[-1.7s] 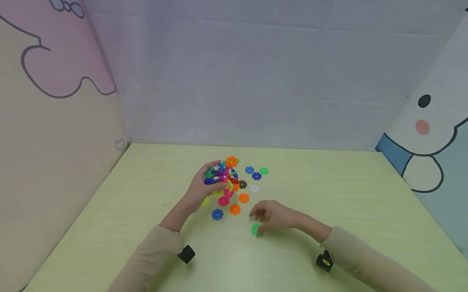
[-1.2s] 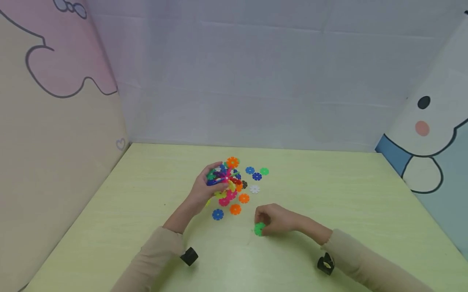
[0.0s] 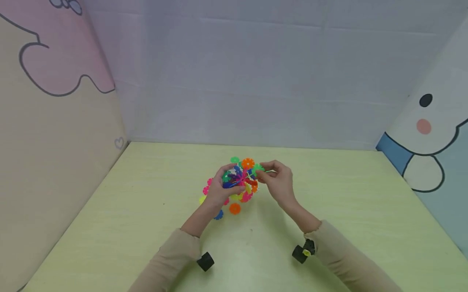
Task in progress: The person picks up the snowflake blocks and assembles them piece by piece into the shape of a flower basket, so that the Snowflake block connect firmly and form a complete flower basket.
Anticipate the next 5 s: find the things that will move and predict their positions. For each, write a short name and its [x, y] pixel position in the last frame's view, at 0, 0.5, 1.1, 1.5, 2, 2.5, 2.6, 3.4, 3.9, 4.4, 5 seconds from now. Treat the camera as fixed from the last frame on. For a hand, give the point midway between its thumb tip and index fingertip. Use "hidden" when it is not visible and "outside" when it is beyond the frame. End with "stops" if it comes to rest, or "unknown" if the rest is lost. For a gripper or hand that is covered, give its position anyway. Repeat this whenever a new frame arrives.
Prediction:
multicolored snowflake block basket: [241, 179] [240, 178] [241, 179] [241, 192] [234, 192] [225, 191] [226, 191] [238, 189] [240, 189] [240, 186] [244, 184]
green snowflake block: [258, 170] [257, 169] [257, 169] [253, 177] [244, 176] [235, 174] [235, 174] [247, 173] [249, 172] [248, 169] [249, 166]
white snowflake block: [255, 188] [255, 188] [255, 188] [255, 188] [255, 188] [255, 188] [257, 188] [259, 178] [259, 177] [257, 174] [258, 172]
left hand: [239, 174] [239, 174] [240, 175] [240, 180] [232, 182] [223, 182] [224, 181] [235, 179] [238, 179] [237, 178] [240, 175]
right hand: [256, 169] [256, 169] [256, 169] [253, 176] [254, 174] [252, 189] [255, 188] [257, 176] [256, 177] [256, 174] [258, 170]

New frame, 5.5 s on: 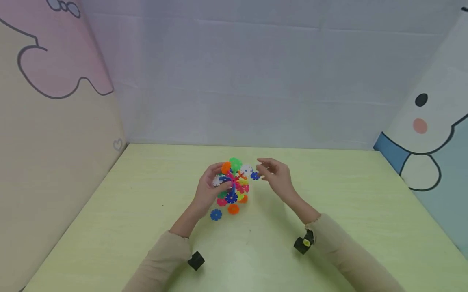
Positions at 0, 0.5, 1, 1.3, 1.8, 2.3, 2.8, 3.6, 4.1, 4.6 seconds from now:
multicolored snowflake block basket: [232, 182] [222, 183] [227, 183] [231, 181] [240, 180] [238, 178] [240, 176] [225, 190] [214, 187] [223, 187]
green snowflake block: [236, 165] [227, 166] [231, 166] [233, 164] [240, 163] [241, 161] [241, 159] [218, 175] [206, 172] [213, 174]
white snowflake block: [246, 170] [236, 171] [241, 171] [244, 167] [251, 167] [251, 165] [252, 164] [228, 172] [216, 169] [223, 169]
dark blue snowflake block: [255, 175] [255, 175] [259, 179] [261, 176] [259, 176] [256, 175] [258, 174] [238, 179] [226, 175] [234, 175]
left hand: [228, 173] [217, 174] [221, 174] [224, 171] [233, 172] [233, 172] [235, 171] [220, 179] [207, 176] [215, 177]
right hand: [255, 165] [254, 175] [257, 179] [260, 175] [258, 175] [255, 173] [256, 172] [249, 180] [241, 199] [249, 193]

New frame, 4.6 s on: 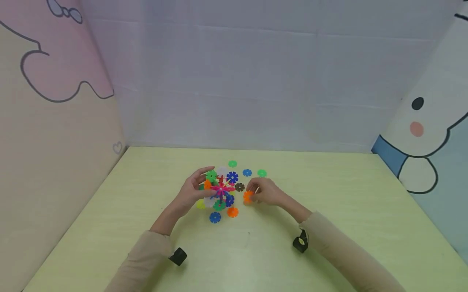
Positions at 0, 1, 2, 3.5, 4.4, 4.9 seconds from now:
multicolored snowflake block basket: [221, 189] [233, 186] [235, 187] [225, 189] [235, 182] [237, 181]
green snowflake block: [211, 176] [223, 175] [224, 181] [215, 183] [224, 178] [224, 179]
white snowflake block: [222, 171] [232, 167] [231, 172] [221, 173] [229, 167] [228, 167]
dark blue snowflake block: [232, 178] [242, 170] [242, 172] [231, 172] [238, 165] [239, 165]
orange snowflake block: [249, 197] [251, 177] [250, 178] [240, 179] [249, 170] [249, 168]
green snowflake block: [262, 173] hidden hidden [266, 175] [255, 180] [254, 179]
left hand: [214, 179] [227, 178] [230, 177] [220, 180] [229, 174] [231, 175]
right hand: [247, 195] [250, 177] [250, 177] [264, 176] [254, 178] [253, 178]

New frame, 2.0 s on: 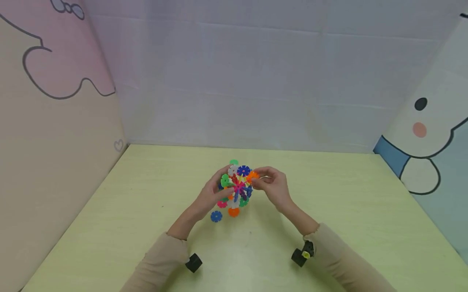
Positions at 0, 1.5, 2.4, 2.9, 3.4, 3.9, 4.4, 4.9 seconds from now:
multicolored snowflake block basket: [236, 186] [227, 188] [237, 181] [238, 180] [240, 179] [240, 194] [234, 198] [222, 201]
green snowflake block: [225, 180] [216, 182] [226, 177] [226, 178] [228, 177] [233, 203] [226, 207] [214, 207]
white snowflake block: [233, 170] [222, 172] [230, 166] [230, 166] [232, 166] hidden hidden hidden
dark blue snowflake block: [244, 171] [233, 171] [240, 164] [240, 164] [242, 162] [234, 180] [228, 184] [219, 185]
orange snowflake block: [252, 177] [242, 178] [251, 169] [251, 167] [252, 167] [246, 177] [239, 181] [229, 185]
green snowflake block: hidden [267, 174] [257, 179] [256, 178] [256, 177] [254, 184] [248, 188] [237, 192]
left hand: [232, 176] [222, 179] [230, 173] [232, 174] [235, 174] [235, 181] [230, 187] [218, 187]
right hand: [252, 176] [266, 175] [256, 178] [255, 178] [256, 176] [253, 182] [248, 180] [251, 170]

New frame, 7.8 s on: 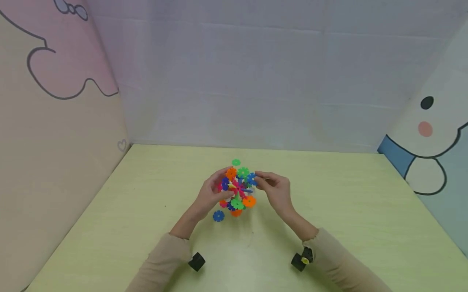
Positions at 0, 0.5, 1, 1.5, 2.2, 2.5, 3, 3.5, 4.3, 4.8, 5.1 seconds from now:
multicolored snowflake block basket: [238, 189] [239, 187] [236, 186] [207, 176] [211, 180] [221, 179] [237, 179] [240, 174] [242, 177] [240, 175] [247, 180]
green snowflake block: [238, 204] [240, 202] [236, 201] [207, 190] [211, 193] [222, 193] [239, 192] [244, 188] [247, 191] [243, 187] [249, 191]
dark blue snowflake block: [225, 184] [226, 183] [223, 183] [194, 172] [198, 175] [208, 175] [224, 175] [228, 173] [231, 177] [227, 171] [232, 174]
orange snowflake block: [231, 173] [231, 171] [229, 171] [199, 162] [203, 165] [213, 165] [228, 164] [231, 161] [234, 165] [230, 161] [237, 165]
green snowflake block: [244, 173] [243, 170] [239, 170] [210, 161] [214, 164] [224, 164] [239, 163] [242, 158] [244, 162] [241, 159] [248, 165]
light blue snowflake block: [252, 178] [252, 177] [248, 176] [220, 167] [224, 170] [234, 170] [249, 168] [252, 163] [253, 166] [251, 163] [259, 170]
brown snowflake block: hidden hidden hidden [243, 186] [246, 188] [249, 179] [255, 177] [256, 171] [255, 175] [255, 172] [262, 179]
left hand: [231, 179] [233, 180] [229, 178] [200, 169] [204, 172] [214, 172] [230, 170] [234, 169] [237, 172] [233, 167] [239, 173]
right hand: [254, 177] [253, 176] [249, 176] [243, 187] [245, 189] [248, 180] [256, 175] [255, 171] [255, 173] [256, 172] [256, 178]

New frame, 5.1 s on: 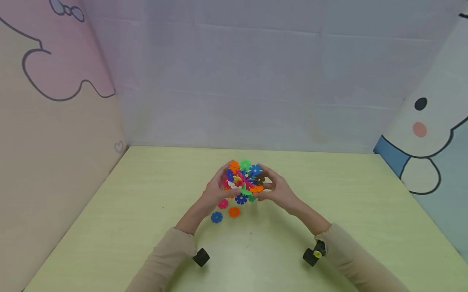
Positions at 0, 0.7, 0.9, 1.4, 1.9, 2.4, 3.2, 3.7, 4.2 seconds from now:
multicolored snowflake block basket: [244, 181] [256, 186] [264, 184] [292, 176] [300, 183] stops
green snowflake block: [246, 192] [260, 196] [268, 194] hidden hidden hidden hidden hidden hidden
dark blue snowflake block: [230, 175] [243, 182] [253, 180] [281, 171] [289, 176] stops
orange snowflake block: [234, 166] [246, 173] [255, 171] [285, 164] [292, 169] stops
green snowflake block: [246, 165] [256, 171] [264, 169] [294, 163] [300, 169] stops
light blue snowflake block: [256, 170] [266, 174] [274, 172] [303, 167] [309, 174] stops
brown snowflake block: [260, 179] [271, 183] [279, 180] [307, 174] [314, 180] stops
left hand: [236, 174] [250, 182] [258, 180] [283, 176] [288, 182] [249, 184] [217, 220] [217, 220] [214, 215]
right hand: [254, 179] [264, 182] [274, 180] [301, 174] [309, 178] [301, 171] [253, 199] [236, 207] [232, 213]

